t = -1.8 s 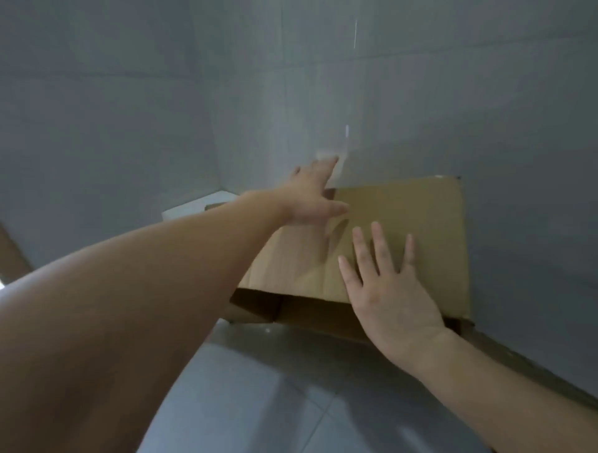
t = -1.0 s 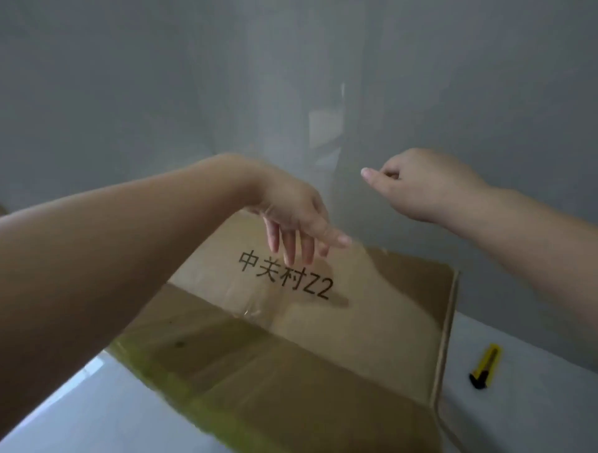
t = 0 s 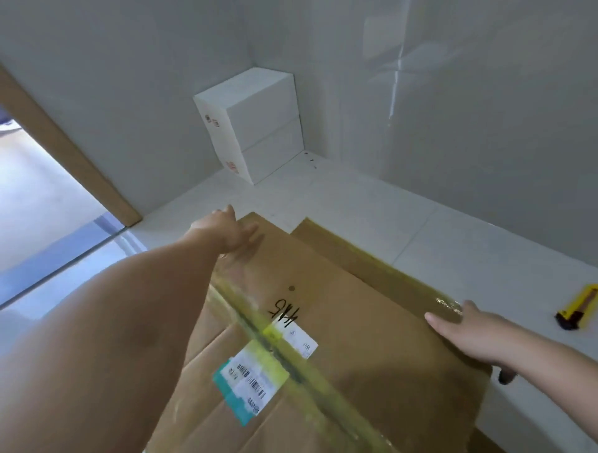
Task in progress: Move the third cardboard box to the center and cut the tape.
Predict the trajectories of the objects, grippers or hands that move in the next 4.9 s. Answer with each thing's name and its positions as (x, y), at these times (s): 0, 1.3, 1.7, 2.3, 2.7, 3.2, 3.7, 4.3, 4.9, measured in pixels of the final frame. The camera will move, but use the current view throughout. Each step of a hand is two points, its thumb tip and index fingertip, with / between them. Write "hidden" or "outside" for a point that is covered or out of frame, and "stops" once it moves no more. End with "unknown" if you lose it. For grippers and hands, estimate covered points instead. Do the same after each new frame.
brown cardboard box with yellow tape: (308, 360) (338, 321) (352, 205) (339, 261) (325, 273) (300, 320) (336, 301) (351, 282) (393, 278)
left hand: (256, 221)/(227, 214) (252, 231)/(231, 250) (214, 89)/(178, 109) (233, 187)/(205, 196) (225, 190)/(195, 197) (220, 228)/(191, 242) (259, 227)/(227, 225) (523, 271)/(504, 244) (521, 270)/(501, 238)
right hand: (427, 309)/(468, 300) (460, 318)/(476, 317) (531, 157)/(524, 177) (456, 240)/(454, 256) (461, 250)/(469, 294) (427, 319)/(458, 365) (462, 292)/(500, 338) outside (567, 312)/(583, 313)

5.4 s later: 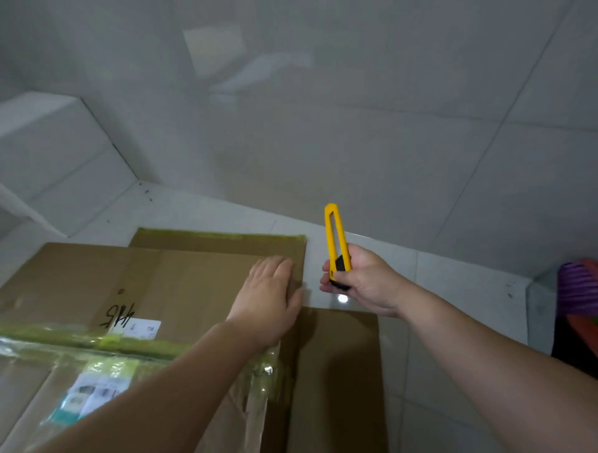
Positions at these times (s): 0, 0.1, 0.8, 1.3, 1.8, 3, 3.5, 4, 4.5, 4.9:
brown cardboard box with yellow tape: (131, 350) (123, 352) (91, 373) (87, 392) (85, 396) (88, 370) (83, 380) (83, 380) (84, 386) (81, 387)
yellow utility knife: (337, 247) (321, 245) (302, 268) (318, 335) (304, 331) (290, 299) (297, 305) (299, 323) (299, 352) (307, 354)
left hand: (302, 285)/(292, 256) (292, 294)/(287, 264) (250, 329)/(263, 309) outside/(273, 421) outside outside/(274, 398) outside/(248, 363) outside/(246, 364) outside/(247, 365) outside/(246, 377)
right hand: (332, 277)/(326, 265) (323, 273)/(316, 269) (314, 267)/(305, 284) (324, 326)/(314, 333) (307, 322)/(298, 333) (296, 288)/(289, 291) (301, 291)/(293, 302) (300, 309)/(295, 318) (302, 336)/(294, 345) (308, 340)/(301, 344)

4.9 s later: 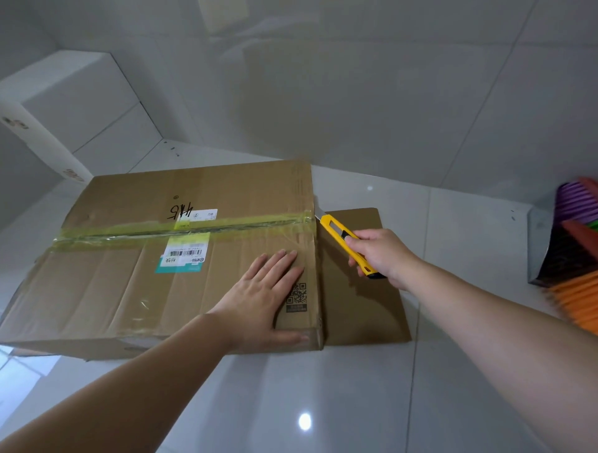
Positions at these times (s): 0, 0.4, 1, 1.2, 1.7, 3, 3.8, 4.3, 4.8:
brown cardboard box with yellow tape: (185, 254) (185, 255) (185, 255) (184, 255) (182, 255) (183, 268) (186, 261) (170, 260) (187, 259)
yellow utility knife: (349, 244) (349, 244) (349, 253) (346, 257) (354, 282) (300, 280) (284, 269) (261, 233) (250, 238)
left hand: (310, 334)/(302, 259) (312, 330)/(303, 261) (310, 330)/(300, 264) (310, 328)/(300, 263) (310, 326)/(300, 261) (187, 263)/(180, 237) (96, 265)/(61, 256) (78, 298)/(32, 298) (102, 321)/(47, 320)
right hand: (348, 236)/(341, 242) (348, 237)/(344, 246) (348, 247)/(345, 258) (342, 249)/(337, 255) (348, 275)/(342, 280) (278, 331)/(303, 295) (283, 292)/(306, 288) (267, 244)/(285, 245) (254, 255)/(273, 251)

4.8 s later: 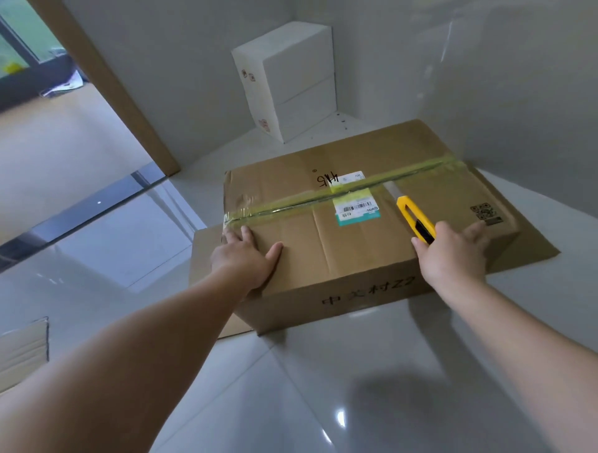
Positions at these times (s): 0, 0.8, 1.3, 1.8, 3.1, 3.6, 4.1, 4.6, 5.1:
brown cardboard box with yellow tape: (355, 219) (306, 212) (303, 208) (300, 209) (389, 205) (397, 198) (407, 197) (418, 198) (416, 192)
yellow utility knife: (418, 222) (306, 215) (326, 216) (318, 223) (542, 288) (536, 283) (531, 283) (533, 284) (524, 289)
left hand: (280, 241)/(244, 223) (278, 269)/(250, 267) (238, 206)/(223, 189) (227, 205)/(207, 196) (385, 268)/(365, 260) (365, 261)/(366, 265) (377, 263)/(381, 268) (391, 262)/(396, 270) (423, 258)/(414, 263)
right hand: (417, 240)/(436, 244) (302, 233)/(320, 237) (320, 231)/(336, 238) (310, 234)/(322, 246) (546, 277)/(529, 290) (540, 268)/(523, 276) (531, 271)/(516, 280) (533, 275)/(518, 285) (523, 281)/(510, 296)

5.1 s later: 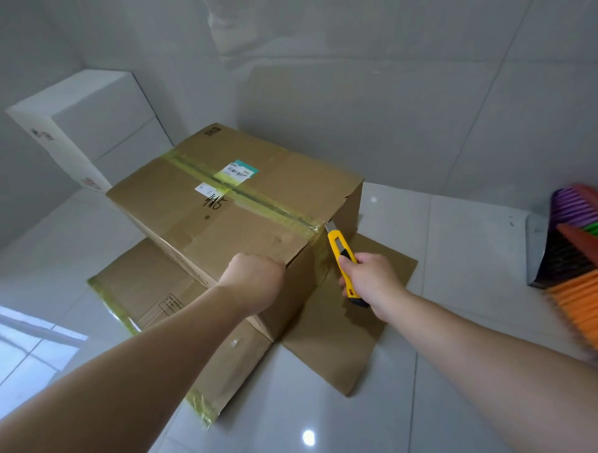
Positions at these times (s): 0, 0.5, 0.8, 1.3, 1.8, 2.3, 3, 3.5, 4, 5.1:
brown cardboard box with yellow tape: (243, 213) (241, 214) (241, 213) (242, 213) (243, 212) (243, 212) (241, 212) (243, 212) (255, 208) (233, 204)
yellow utility knife: (345, 262) (342, 265) (344, 269) (343, 266) (337, 275) (339, 270) (323, 291) (356, 294) (312, 181) (185, 140)
left hand: (270, 268)/(266, 275) (268, 272)/(281, 258) (269, 270)/(280, 258) (272, 266)/(284, 253) (280, 262)/(291, 245) (282, 259)/(291, 244) (290, 260)/(294, 250) (290, 243)/(282, 244) (213, 188)/(210, 194) (162, 160)/(159, 161)
right hand: (342, 256)/(339, 271) (339, 259)/(334, 267) (341, 262)/(336, 270) (340, 256)/(332, 262) (333, 267)/(328, 279) (335, 263)/(328, 271) (316, 282)/(312, 291) (352, 287)/(345, 292) (311, 188)/(310, 185) (191, 144)/(194, 145)

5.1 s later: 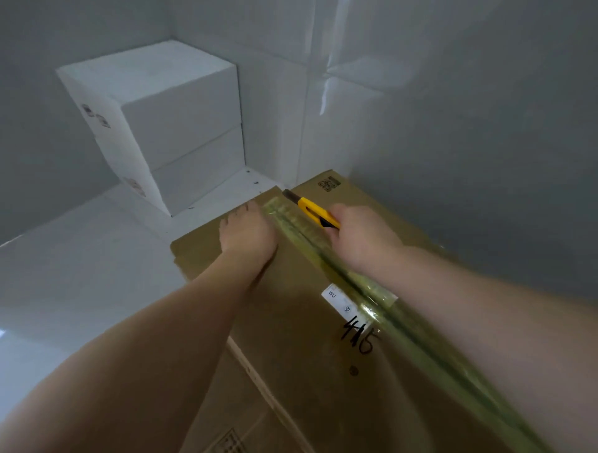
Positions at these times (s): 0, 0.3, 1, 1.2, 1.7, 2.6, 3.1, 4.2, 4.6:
brown cardboard box with yellow tape: (346, 313) (341, 303) (341, 299) (341, 300) (343, 300) (342, 303) (343, 303) (353, 308) (352, 311)
yellow utility knife: (320, 215) (299, 215) (285, 215) (290, 219) (299, 223) (312, 228) (314, 234) (340, 261) (343, 259)
left hand: (261, 216)/(252, 211) (263, 210)/(255, 211) (263, 211)/(259, 211) (263, 212)/(259, 215) (259, 211)/(257, 212) (257, 210)/(256, 207) (255, 210)/(255, 206) (275, 230)/(284, 213) (286, 241)/(300, 224)
right hand: (328, 223)/(333, 227) (314, 224)/(310, 226) (299, 225)/(296, 225) (305, 231)/(302, 230) (315, 234)/(312, 236) (326, 237)/(325, 240) (331, 246)/(330, 251) (354, 266)/(353, 264) (340, 256)/(371, 273)

